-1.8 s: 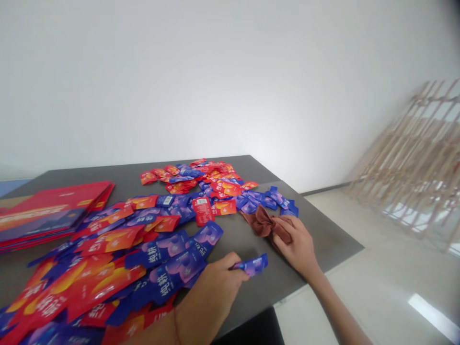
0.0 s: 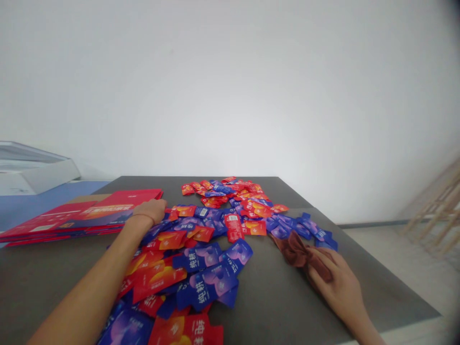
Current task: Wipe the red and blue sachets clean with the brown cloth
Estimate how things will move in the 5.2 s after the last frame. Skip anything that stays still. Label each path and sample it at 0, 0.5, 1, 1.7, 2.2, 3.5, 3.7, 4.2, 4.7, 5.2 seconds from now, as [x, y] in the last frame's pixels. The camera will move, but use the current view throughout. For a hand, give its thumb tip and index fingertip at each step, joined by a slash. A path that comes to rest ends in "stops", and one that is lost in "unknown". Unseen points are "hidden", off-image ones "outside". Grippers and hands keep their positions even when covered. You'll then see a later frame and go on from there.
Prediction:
blue sachet: hidden hidden hidden hidden hidden [272, 266] [270, 263] [261, 272] [269, 295] [274, 298]

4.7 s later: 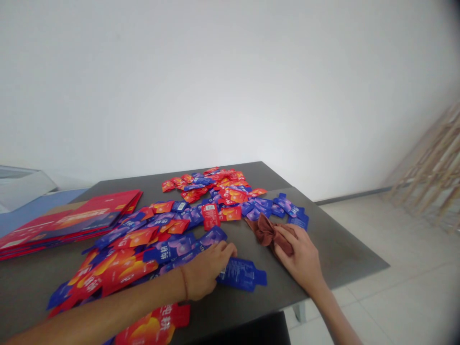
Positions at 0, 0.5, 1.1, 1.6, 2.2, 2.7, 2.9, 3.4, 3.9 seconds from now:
left hand: [212, 280]/[236, 262] [242, 258]/[250, 254] [253, 342]/[266, 326] outside/[261, 325] [255, 330]/[264, 307] [247, 329]/[248, 315] [244, 328]/[246, 317] [235, 332]/[240, 315] [238, 340]/[246, 320]

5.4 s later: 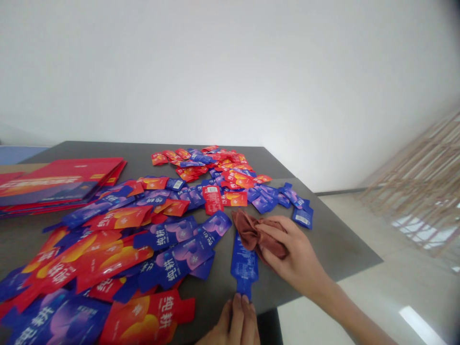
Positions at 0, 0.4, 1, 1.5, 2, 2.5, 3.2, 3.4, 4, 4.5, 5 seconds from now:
brown cloth: [255, 235] [245, 263] [255, 223] [285, 219] [282, 219] stops
blue sachet: [245, 259] [246, 260] [244, 258] [244, 256] [243, 255] [248, 256] [249, 257] [249, 257] [258, 253] [258, 249] [254, 262]
left hand: [247, 325]/[250, 309] [246, 325]/[250, 309] [246, 323]/[250, 308] [256, 323]/[258, 297] [255, 331]/[262, 279] [259, 324]/[248, 268] [253, 319]/[266, 266] [254, 318]/[267, 265] [246, 338]/[265, 270] [259, 319]/[258, 268] [253, 316]/[255, 303]
right hand: [263, 246]/[252, 229] [256, 287]/[238, 270] [264, 230]/[256, 219] [296, 228]/[294, 218] [294, 229]/[292, 218] stops

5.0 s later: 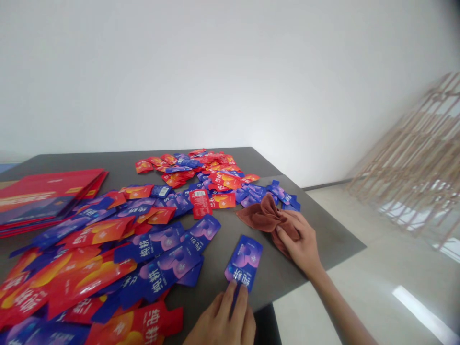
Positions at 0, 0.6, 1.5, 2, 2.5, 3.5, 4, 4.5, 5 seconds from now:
brown cloth: [268, 218] [268, 219] [268, 219] [268, 218] [268, 220] [267, 219] [267, 219] [267, 220] [254, 241]
left hand: [245, 318]/[248, 304] [235, 328]/[240, 309] [236, 325]/[240, 309] [234, 322]/[238, 309] [234, 324]/[239, 310] [234, 327]/[238, 309] [233, 325]/[238, 309] stops
right hand: [279, 227]/[276, 214] [278, 228]/[276, 215] [278, 228]/[275, 216] [278, 228]/[276, 215] [278, 228]/[275, 215] [278, 229]/[275, 215] [277, 229]/[275, 216] [277, 229]/[275, 216] [268, 252]/[257, 239]

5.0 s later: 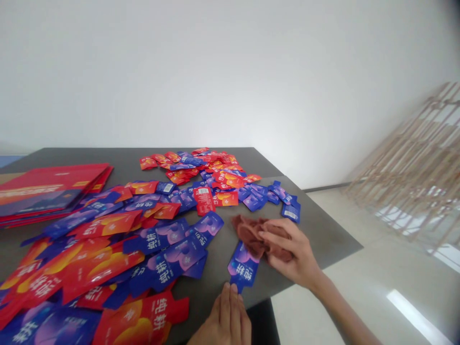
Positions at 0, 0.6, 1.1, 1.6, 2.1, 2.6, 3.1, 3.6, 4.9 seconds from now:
brown cloth: [257, 238] [246, 236] [240, 262] [245, 238] [270, 218] [278, 219] [291, 227] stops
right hand: [270, 249]/[259, 236] [255, 253]/[243, 242] [251, 279]/[234, 268] [258, 254]/[245, 245] [278, 225]/[272, 212] [281, 229]/[276, 215] [251, 247]/[243, 242] [248, 253]/[239, 249] [250, 243]/[242, 243]

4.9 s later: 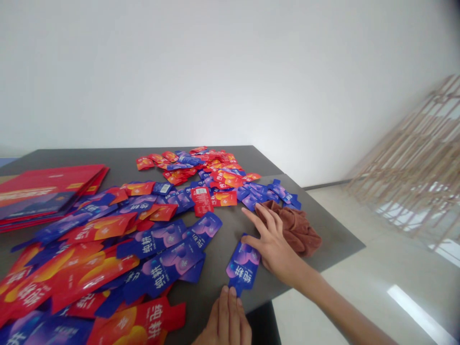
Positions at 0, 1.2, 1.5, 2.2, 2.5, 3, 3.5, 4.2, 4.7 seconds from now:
brown cloth: [291, 228] [291, 228] [291, 228] [278, 219] stops
left hand: [237, 315]/[238, 304] [237, 315]/[238, 304] [238, 314]/[238, 302] [237, 314]/[238, 305] [236, 318]/[238, 304] [235, 322]/[239, 305] stops
right hand: [250, 244]/[241, 244] [249, 245]/[239, 242] [248, 248]/[241, 247] [272, 223]/[272, 216] [274, 224]/[273, 220] stops

